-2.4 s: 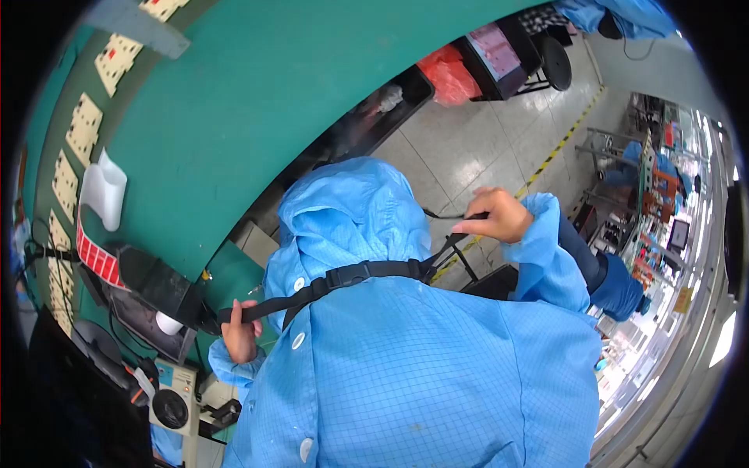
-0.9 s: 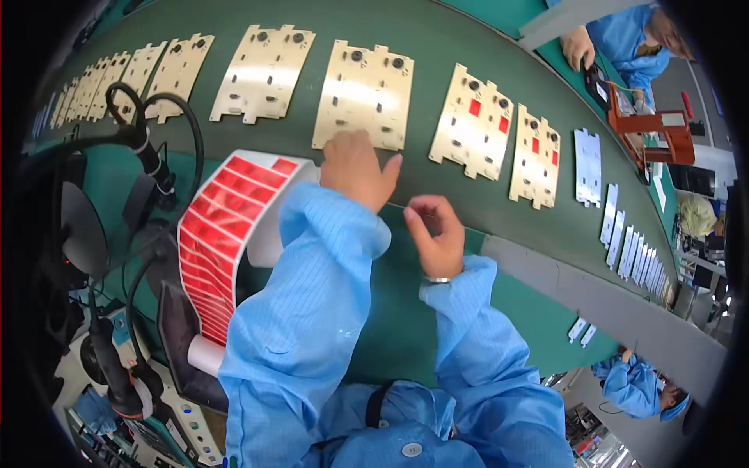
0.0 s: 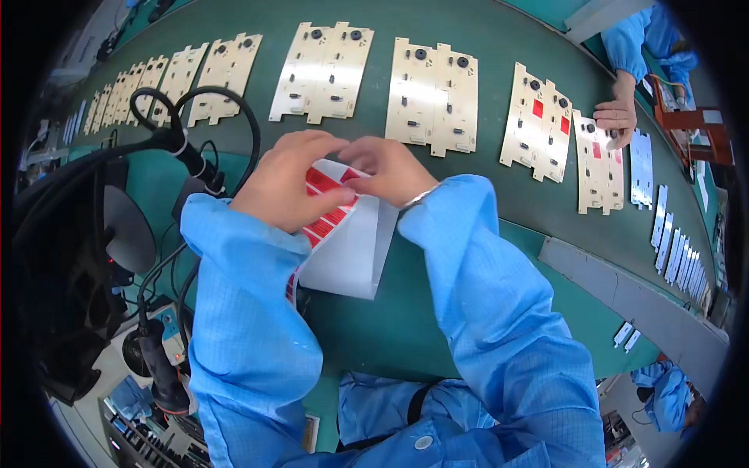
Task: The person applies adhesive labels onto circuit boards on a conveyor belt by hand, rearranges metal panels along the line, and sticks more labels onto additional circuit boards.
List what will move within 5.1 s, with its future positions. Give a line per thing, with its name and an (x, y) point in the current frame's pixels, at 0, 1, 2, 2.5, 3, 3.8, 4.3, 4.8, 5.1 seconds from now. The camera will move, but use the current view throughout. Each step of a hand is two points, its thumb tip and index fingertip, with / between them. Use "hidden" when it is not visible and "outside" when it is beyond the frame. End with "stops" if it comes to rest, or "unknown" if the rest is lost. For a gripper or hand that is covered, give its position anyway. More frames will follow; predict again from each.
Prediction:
sheet of red labels on white backing: (331, 222) (347, 223) (338, 224) (330, 228) (322, 232) (320, 237) (316, 236) stops
red adhesive label: (350, 177) (471, 92) (468, 86) stops
red adhesive label: hidden hidden hidden hidden hidden (452, 59) (446, 61) (468, 37) (356, 49)
left hand: (335, 194)/(339, 142) (346, 172)/(342, 164) (325, 187)/(340, 154) (326, 187)/(333, 161) (312, 199)/(316, 194) (308, 201)/(308, 195) (305, 201)/(303, 194) (300, 201)/(301, 193) (296, 201)/(299, 195)
right hand: (348, 186)/(345, 160) (479, 84)/(495, 77) (467, 78)/(476, 71) (337, 177)/(331, 153) (339, 180)/(343, 160) (432, 69)/(451, 59) (433, 73)/(446, 65) (441, 63)/(455, 40) (365, 50)/(373, 50)

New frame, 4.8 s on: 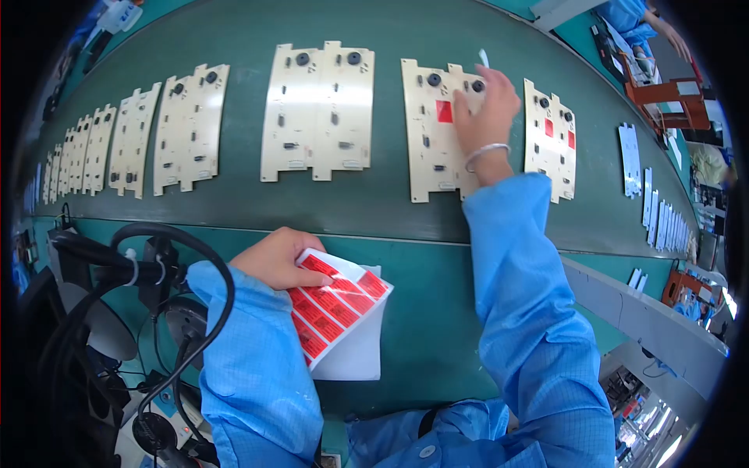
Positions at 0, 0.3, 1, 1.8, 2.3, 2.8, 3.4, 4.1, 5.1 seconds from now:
sheet of red labels on white backing: (335, 307) (334, 308) (325, 307) (306, 303) (291, 309) (295, 303) (290, 302) (257, 304) (228, 308)
red adhesive label: (483, 57) (356, 76) (359, 87) stops
red adhesive label: (373, 285) (370, 286) (363, 287) (349, 276) (328, 282) (308, 83) stops
red adhesive label: hidden hidden hidden hidden hidden hidden hidden (277, 292) (198, 172)
red adhesive label: hidden hidden hidden hidden hidden hidden hidden (251, 278) (191, 139)
left hand: (329, 284)/(323, 270) (324, 285)/(321, 272) (317, 283)/(311, 269) (294, 280)/(299, 250) (284, 278)/(279, 272) (281, 270)/(269, 266) (275, 271)/(266, 266) (240, 269)/(240, 263) (197, 245)/(207, 264)
right hand: (461, 92)/(480, 66) (388, 84)/(385, 80) (417, 79)/(389, 84) (358, 194)/(348, 166) (333, 278)/(316, 258) (325, 60)/(337, 49) (309, 99)/(320, 57) (269, 286)/(267, 234) (203, 140)/(214, 123)

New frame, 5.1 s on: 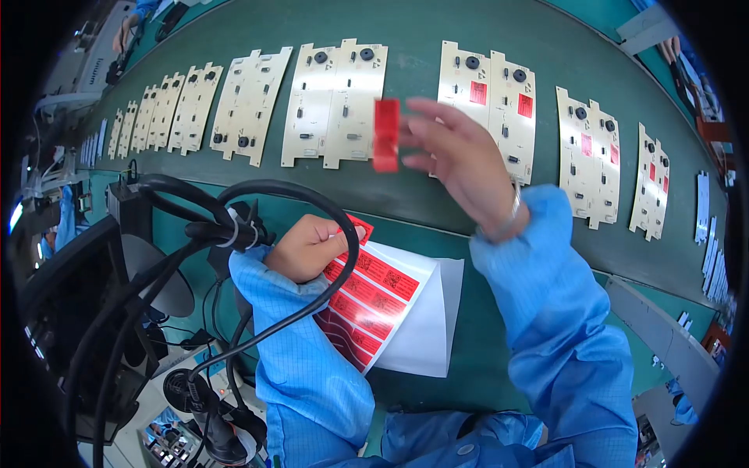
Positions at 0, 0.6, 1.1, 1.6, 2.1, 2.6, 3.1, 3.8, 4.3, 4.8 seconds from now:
sheet of red labels on white backing: (380, 302) (381, 306) (377, 303) (372, 302) (369, 305) (367, 305) (368, 292) stops
red adhesive label: (385, 154) (373, 91) (367, 87) stops
red adhesive label: (386, 117) (373, 66) (369, 67) (391, 33) (324, 81) stops
red adhesive label: (360, 228) (363, 232) (358, 232) (354, 232) (350, 232) (348, 231) (344, 226) stops
left hand: (360, 232)/(364, 253) (362, 236)/(364, 253) (354, 233)/(357, 249) (351, 233)/(354, 248) (345, 233)/(350, 250) (340, 232)/(341, 242) (295, 110)/(295, 86) (301, 112)/(302, 81) (303, 113)/(313, 82) (302, 112)/(313, 81)
right hand: (417, 125)/(408, 106) (385, 76)/(391, 59) (379, 83)/(381, 59) (378, 71)/(379, 40) (325, 87)/(333, 82) (331, 83)/(331, 79) (334, 76)/(336, 74) (344, 72)/(340, 73) (326, 70)/(322, 74) (327, 74)/(323, 78)

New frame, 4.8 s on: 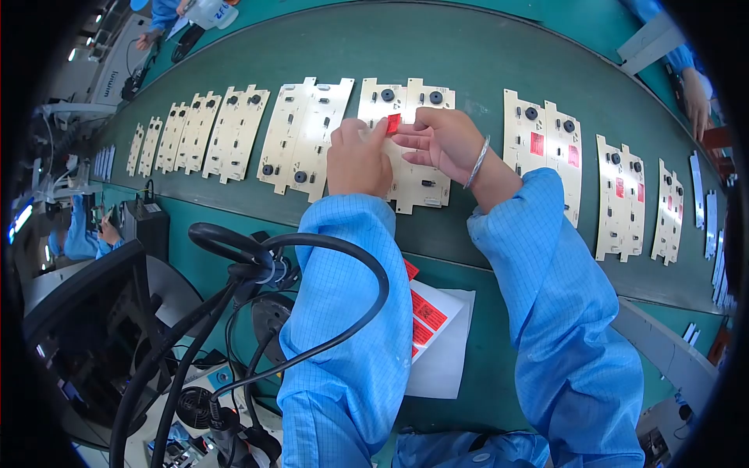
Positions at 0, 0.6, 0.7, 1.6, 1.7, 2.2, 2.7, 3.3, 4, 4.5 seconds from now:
sheet of red labels on white backing: (425, 328) (425, 328) (425, 328) (384, 334) (379, 325) (380, 321) (377, 337) (375, 338) (391, 329) (366, 304)
red adhesive label: (411, 269) hidden hidden (363, 276) (366, 258) (395, 249) (396, 243) (397, 239) (413, 237) (316, 118)
left hand: (374, 153)/(384, 121) (378, 157)/(386, 125) (376, 155)/(387, 124) (373, 268)/(380, 233) (360, 308)/(375, 241) (366, 298)/(377, 249) (367, 314)/(381, 273) (365, 249)/(378, 243) (399, 238)/(399, 237) (301, 132)/(306, 131)
right hand: (414, 121)/(405, 122) (432, 120)/(418, 123) (454, 149)/(435, 144) (397, 338)/(396, 299) (413, 315)/(411, 287) (400, 252)/(399, 236) (405, 245)/(378, 233) (406, 241)/(379, 226) (439, 235)/(438, 192) (404, 280)/(399, 238)

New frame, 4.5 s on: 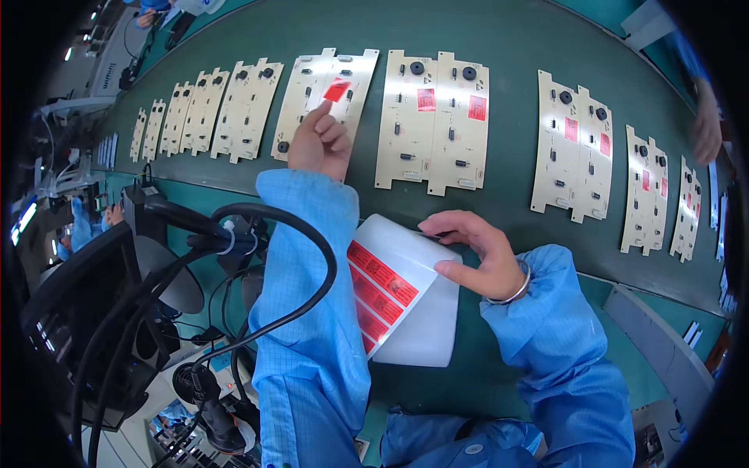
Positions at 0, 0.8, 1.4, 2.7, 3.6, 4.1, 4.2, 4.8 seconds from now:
sheet of red labels on white backing: (396, 292) (374, 295) (367, 292) (340, 304) (328, 307) stops
red adhesive label: (337, 90) (316, 134) (321, 123) stops
red adhesive label: hidden hidden hidden (319, 256) (302, 254) (299, 190) (301, 173) (280, 122)
left hand: (322, 105)/(328, 103) (306, 126)/(310, 119) (315, 116)/(306, 99) (345, 235)/(359, 197) (306, 258)/(311, 249) (290, 188)/(294, 186) (287, 174)/(294, 169) (273, 121)/(262, 98)
right hand: (441, 269)/(435, 223) (431, 270)/(429, 224) (423, 270)/(419, 223) (364, 291)/(366, 251) (354, 278)/(347, 250) stops

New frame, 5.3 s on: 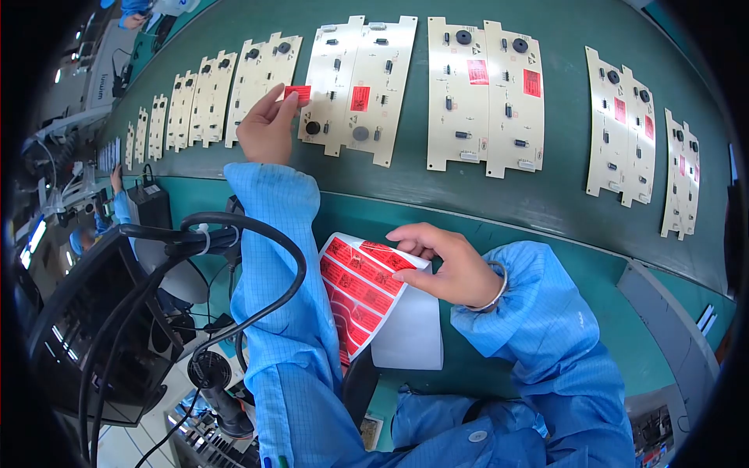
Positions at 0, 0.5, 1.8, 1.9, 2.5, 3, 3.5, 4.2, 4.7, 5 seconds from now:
sheet of red labels on white backing: (371, 298) (365, 298) (361, 296) (361, 295) (356, 294) (352, 293) (351, 292) (336, 287) (335, 273) (335, 273)
red adhesive label: (297, 95) (291, 85) (311, 99) stops
left hand: (291, 96)/(284, 88) (276, 89)/(275, 91) (290, 115)/(307, 104) (290, 115)/(307, 104) (288, 112)/(299, 107) (289, 115)/(309, 103) (309, 121)/(302, 105) (318, 115)/(311, 90) (292, 108)/(277, 85) (316, 214)/(315, 179)
right hand: (404, 277)/(394, 240) (397, 277)/(388, 238) (381, 273)/(371, 231) (380, 271)/(370, 231) (371, 268)/(362, 227) (366, 266)/(356, 226) (359, 264)/(349, 226) (347, 261)/(340, 221) (436, 380)/(441, 362) (444, 443)/(447, 431)

